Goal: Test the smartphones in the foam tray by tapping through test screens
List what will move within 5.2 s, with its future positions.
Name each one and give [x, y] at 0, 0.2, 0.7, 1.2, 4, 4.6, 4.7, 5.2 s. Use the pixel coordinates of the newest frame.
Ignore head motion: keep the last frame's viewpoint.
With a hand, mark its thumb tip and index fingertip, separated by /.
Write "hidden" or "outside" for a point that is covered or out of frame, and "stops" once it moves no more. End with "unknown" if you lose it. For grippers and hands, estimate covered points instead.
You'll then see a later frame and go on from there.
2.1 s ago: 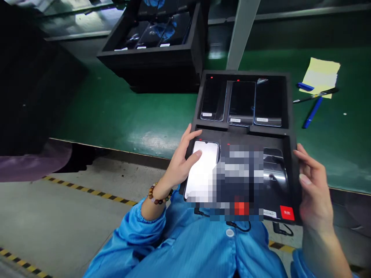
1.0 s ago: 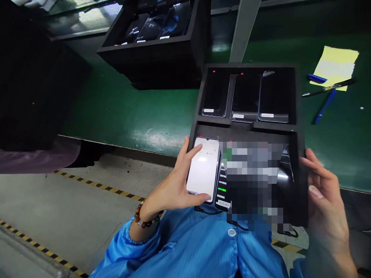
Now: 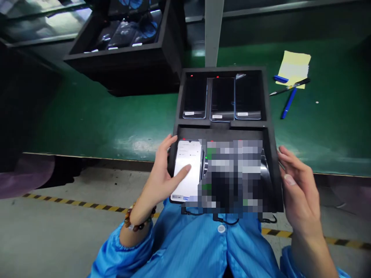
bunch of short black USB cables: [226, 219] [226, 219] [225, 220] [225, 234] hidden [330, 111] stops
left hand: [189, 164]/[176, 137] [170, 155]/[167, 148] [170, 209]/[171, 216] [187, 225]/[197, 217] [175, 175]/[189, 163] [176, 162]/[175, 143] stops
right hand: [284, 179]/[282, 160] [278, 214]/[282, 215] [253, 216]/[259, 216] [230, 234]/[236, 245] unknown

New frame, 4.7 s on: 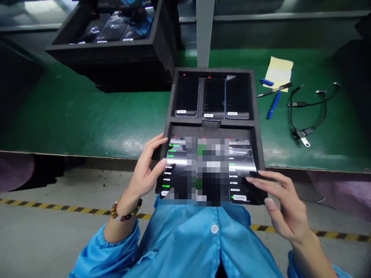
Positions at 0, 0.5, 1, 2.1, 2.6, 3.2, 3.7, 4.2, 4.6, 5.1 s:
black foam tray of six smartphones: [212, 133] [212, 133] [212, 133] [212, 133] [213, 133] [217, 124] [210, 140] stops
left hand: [167, 159]/[167, 140] [166, 161]/[166, 140] [169, 157]/[166, 137] [173, 177]/[168, 142] [158, 173]/[161, 162] [107, 155]/[143, 132] [156, 152]/[159, 151] [199, 92]/[197, 80] stops
right hand: [266, 201]/[256, 185] [266, 201]/[253, 185] [256, 184]/[243, 164] [284, 178]/[274, 158] [263, 181]/[259, 171] [339, 159]/[305, 146] [272, 156]/[269, 153] [226, 102]/[235, 87] [225, 101]/[233, 90] [224, 102]/[243, 90]

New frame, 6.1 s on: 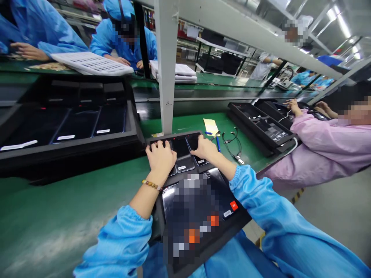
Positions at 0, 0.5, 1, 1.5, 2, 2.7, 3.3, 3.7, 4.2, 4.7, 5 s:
left hand: [170, 150]/[167, 142] [178, 151]/[176, 143] [187, 164]/[189, 148] [190, 160]/[192, 144] [158, 160]/[161, 159] [158, 163]/[159, 158] [157, 161]/[160, 155] [149, 157]/[153, 152] [148, 157]/[153, 153] [148, 157]/[154, 153] [155, 160]/[160, 157]
right hand: [191, 150]/[198, 140] [197, 148]/[197, 141] [205, 142]/[200, 141] [208, 143]/[202, 139] [209, 153]/[203, 155] [203, 139]/[197, 135] [198, 151]/[189, 146] [195, 156]/[186, 151] [196, 154]/[188, 148] [205, 143]/[198, 141] [204, 145]/[198, 143]

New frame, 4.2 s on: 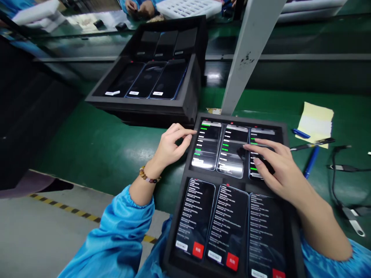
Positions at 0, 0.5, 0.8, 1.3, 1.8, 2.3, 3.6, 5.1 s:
left hand: [190, 136]/[198, 133] [190, 136]/[199, 134] [196, 143]/[203, 142] [194, 136]/[196, 131] [195, 140]/[202, 137] [194, 139]/[202, 135] [196, 144]/[202, 146] [188, 171]/[189, 152]
right hand: [255, 162]/[245, 147] [283, 152]/[271, 142] [280, 156]/[269, 146] [282, 149]/[284, 132] [276, 155]/[268, 147] [256, 163]/[246, 147] [288, 157]/[276, 151] [303, 248]/[302, 220]

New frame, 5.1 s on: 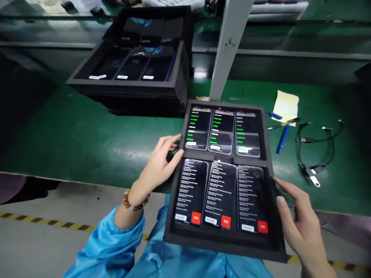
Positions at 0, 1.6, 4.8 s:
black foam tray of six smartphones: [223, 166] hidden outside
right hand: [279, 198]/[278, 178] outside [229, 137]/[212, 149]

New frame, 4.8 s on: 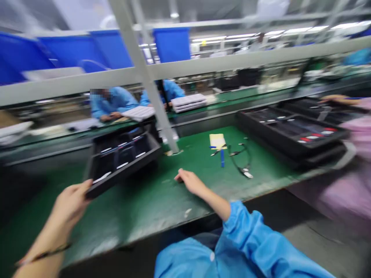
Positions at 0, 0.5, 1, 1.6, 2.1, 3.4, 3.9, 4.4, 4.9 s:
black foam tray of six smartphones: hidden [121, 223] [184, 229] [194, 196] stops
bunch of short black USB cables: [241, 158] [241, 158] [241, 158] [241, 158] [241, 158] [239, 157] [231, 157] stops
right hand: [178, 167]/[174, 181] [148, 163]/[143, 180] [207, 181]/[203, 187] [201, 164]/[204, 155] [186, 155]/[188, 154] [225, 147]/[230, 149] [218, 147]/[222, 147] [194, 167]/[200, 158] [196, 165]/[204, 158]

